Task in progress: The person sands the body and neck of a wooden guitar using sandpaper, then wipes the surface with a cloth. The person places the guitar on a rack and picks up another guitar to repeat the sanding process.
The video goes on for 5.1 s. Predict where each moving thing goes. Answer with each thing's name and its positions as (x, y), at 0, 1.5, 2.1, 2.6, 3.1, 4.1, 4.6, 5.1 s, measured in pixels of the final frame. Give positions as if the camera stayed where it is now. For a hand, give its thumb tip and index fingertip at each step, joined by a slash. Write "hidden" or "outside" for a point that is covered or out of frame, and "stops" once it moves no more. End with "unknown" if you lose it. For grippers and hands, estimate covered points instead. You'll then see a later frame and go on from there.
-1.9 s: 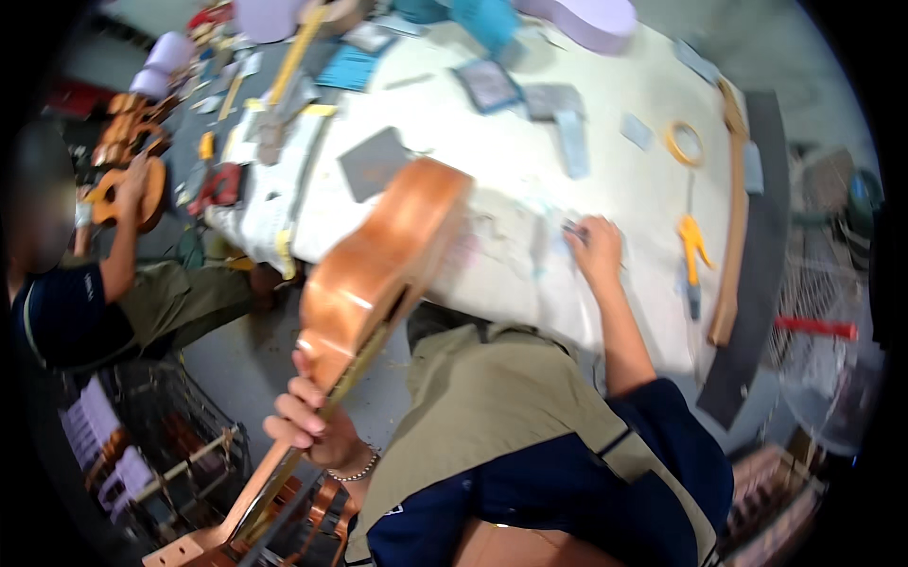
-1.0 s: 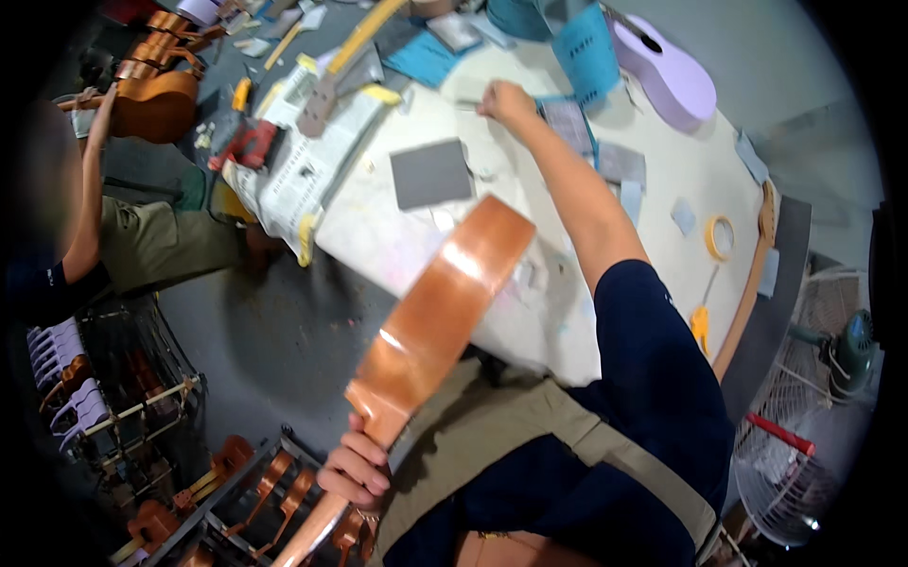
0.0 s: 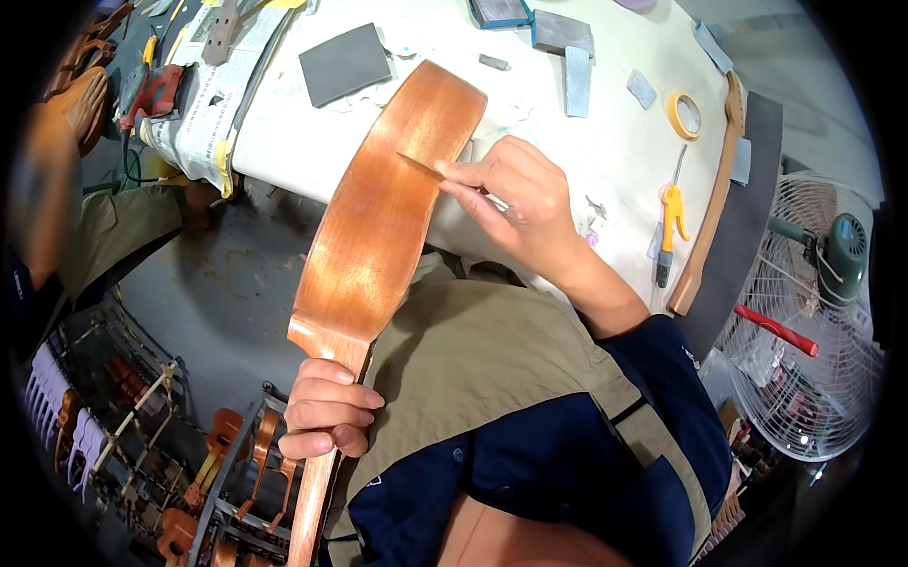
glossy wooden guitar: (377, 220) (398, 221) (398, 222) (404, 224) stops
flat metal scraper blade: (433, 172) (521, 181) (597, 215) (599, 229) (548, 220) (592, 230) (568, 243) (552, 240)
left hand: (344, 427)/(325, 438) (367, 427)/(346, 439) (367, 426)/(343, 440) (378, 427)/(356, 439) stops
right hand: (457, 187)/(454, 171) (478, 181)/(475, 167) (513, 185)/(515, 171) (497, 178)/(497, 166) (490, 200)/(481, 184) (496, 178)/(486, 163) (492, 187)/(483, 173) (487, 192)/(481, 180)

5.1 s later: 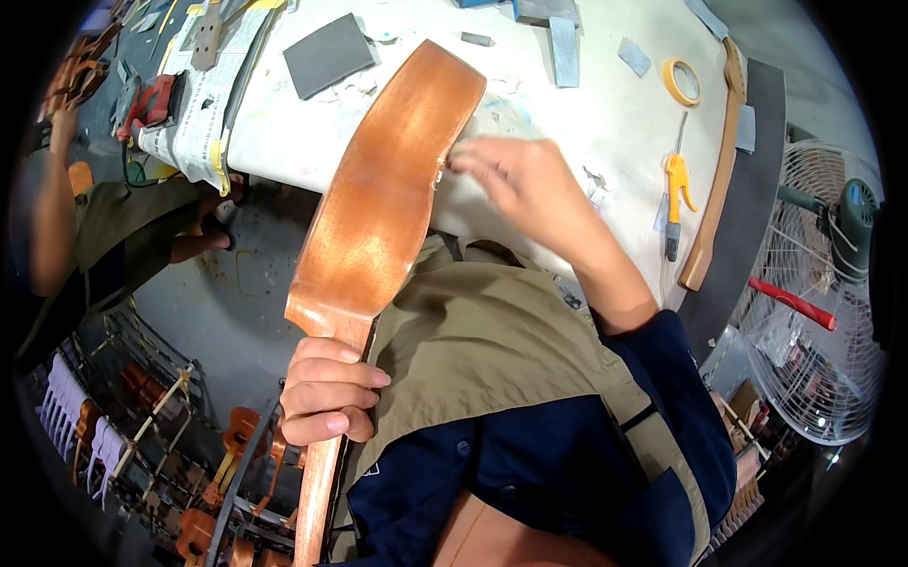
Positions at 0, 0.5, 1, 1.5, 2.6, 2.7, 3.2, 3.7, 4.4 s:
flat metal scraper blade: (451, 160) (479, 142) (487, 144) (482, 125) (486, 173) (495, 149) stops
right hand: (467, 163)/(461, 152) (479, 153)/(479, 137) (478, 150)/(483, 143) stops

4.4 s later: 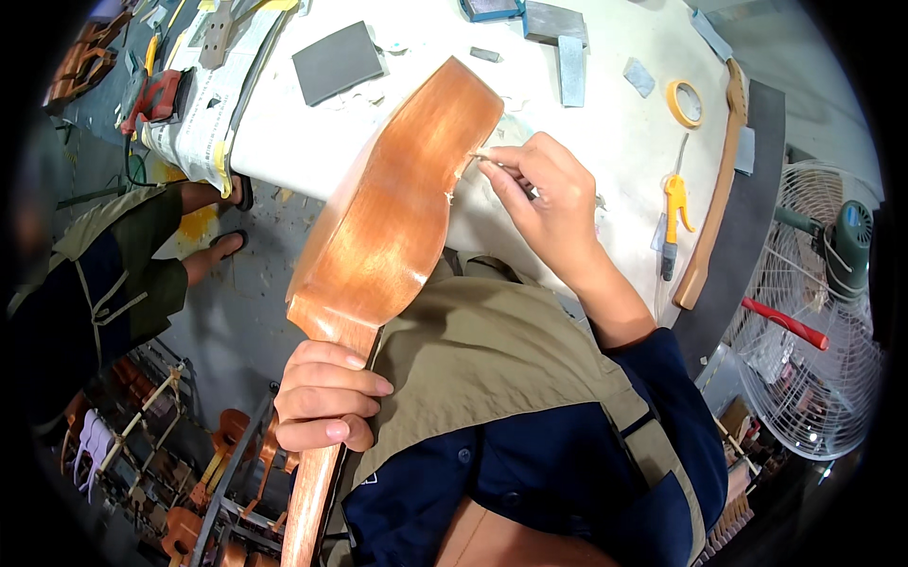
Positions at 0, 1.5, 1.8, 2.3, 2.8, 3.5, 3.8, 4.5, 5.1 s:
glossy wooden guitar: (389, 213) (387, 215) (389, 214) (386, 212) (335, 213) (332, 205) (346, 202) (382, 178) (293, 291)
flat metal scraper blade: (501, 167) (500, 163) (503, 158) (471, 187) (562, 167) stops
light blue sandpaper strip: (572, 71) (572, 71) (572, 71) (572, 71) (572, 71) (572, 71) (572, 71) (659, 107) hidden
left hand: (369, 415)/(339, 425) (367, 418)/(340, 426) (366, 418)/(342, 425) (351, 415)/(331, 422) (302, 425)/(293, 422) (301, 423)/(292, 423) (295, 430)/(292, 431) (265, 377)/(254, 371) (295, 348)/(296, 335)
right hand: (486, 182)/(489, 169) (488, 163)/(489, 147) (488, 159)/(488, 142) (486, 190)/(475, 175) (396, 196)/(457, 77) (391, 157)/(428, 63) (500, 84)/(538, 52) (660, 107)/(678, 108) (485, 44)/(493, 40)

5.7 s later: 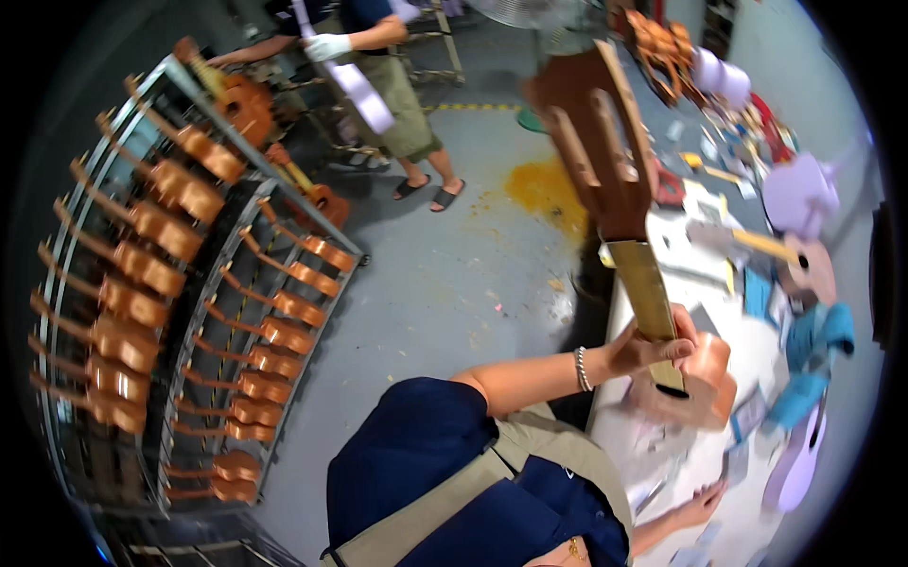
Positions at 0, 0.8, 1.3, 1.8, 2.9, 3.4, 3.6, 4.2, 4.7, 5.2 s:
glossy wooden guitar: (681, 376) (657, 415) (653, 416) (655, 425) (658, 425) (661, 432) (661, 436) (659, 432) (659, 430) (657, 423)
small gray sanding block: hidden (707, 438) (690, 440) (712, 445) (714, 447) (712, 454) (708, 457) (707, 477) (697, 469) (687, 461)
left hand: (688, 351)/(689, 345) (554, 447)/(559, 433) (548, 443)/(553, 432) (557, 439)/(556, 433) (566, 440)/(562, 431) (566, 448)/(563, 440) (569, 448)/(565, 440) (564, 450)/(562, 440) (565, 442)/(561, 435) (561, 437)/(557, 429)
right hand: (720, 484)/(726, 478) (690, 440)/(687, 444) (680, 435)/(667, 456) (695, 439)/(681, 459) (692, 438)/(704, 445) (694, 443)/(708, 450) (698, 444)/(709, 451) (689, 475)/(695, 469) (674, 466)/(692, 459) (661, 458)/(683, 450)

